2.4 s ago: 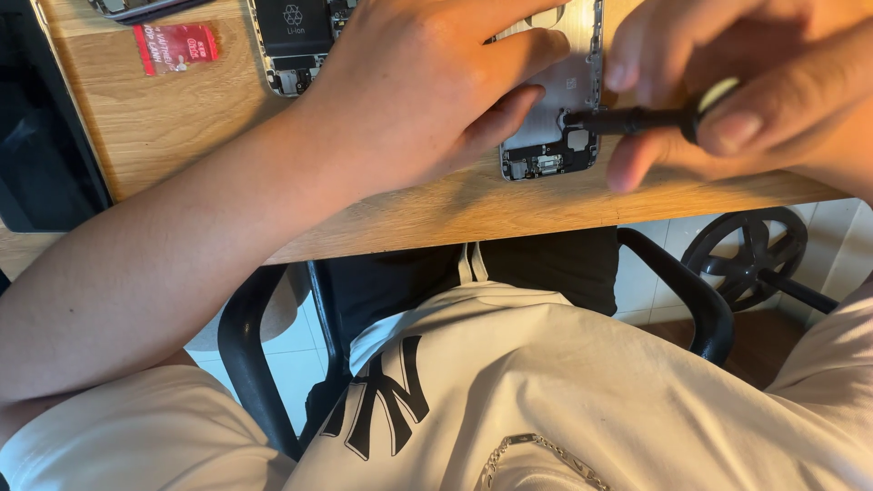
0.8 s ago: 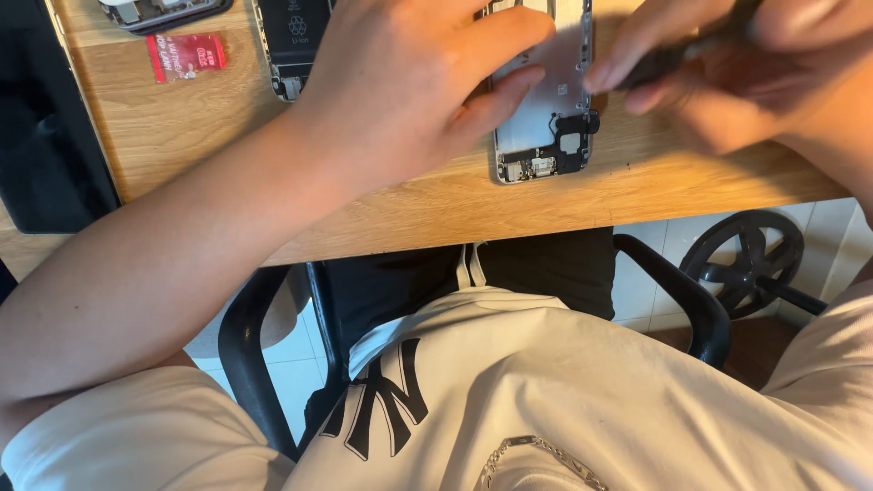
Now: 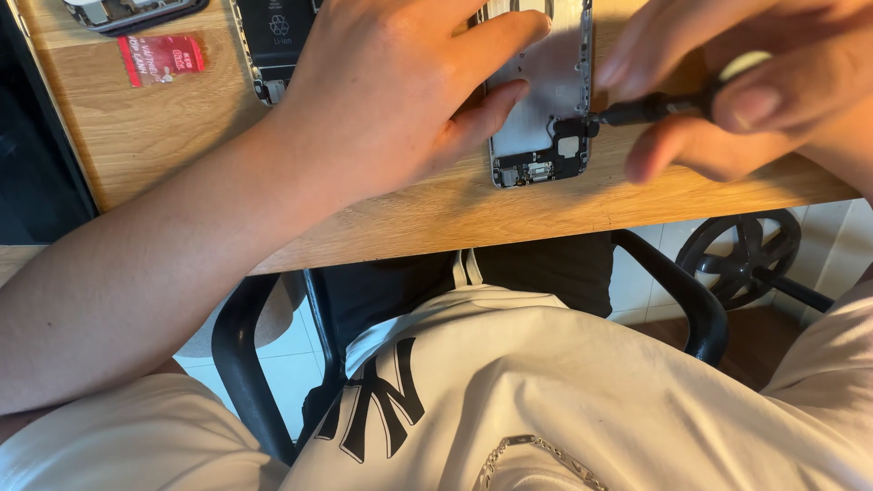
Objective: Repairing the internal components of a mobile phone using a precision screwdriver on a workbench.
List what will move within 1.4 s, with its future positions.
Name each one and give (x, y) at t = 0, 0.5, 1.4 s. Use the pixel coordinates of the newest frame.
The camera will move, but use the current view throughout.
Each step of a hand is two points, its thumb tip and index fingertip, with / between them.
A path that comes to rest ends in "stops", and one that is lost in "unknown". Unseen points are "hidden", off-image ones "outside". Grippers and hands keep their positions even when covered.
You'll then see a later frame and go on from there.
right hand: (626, 156)/(709, 106) (699, 154)/(720, 133) (720, 136)/(704, 124)

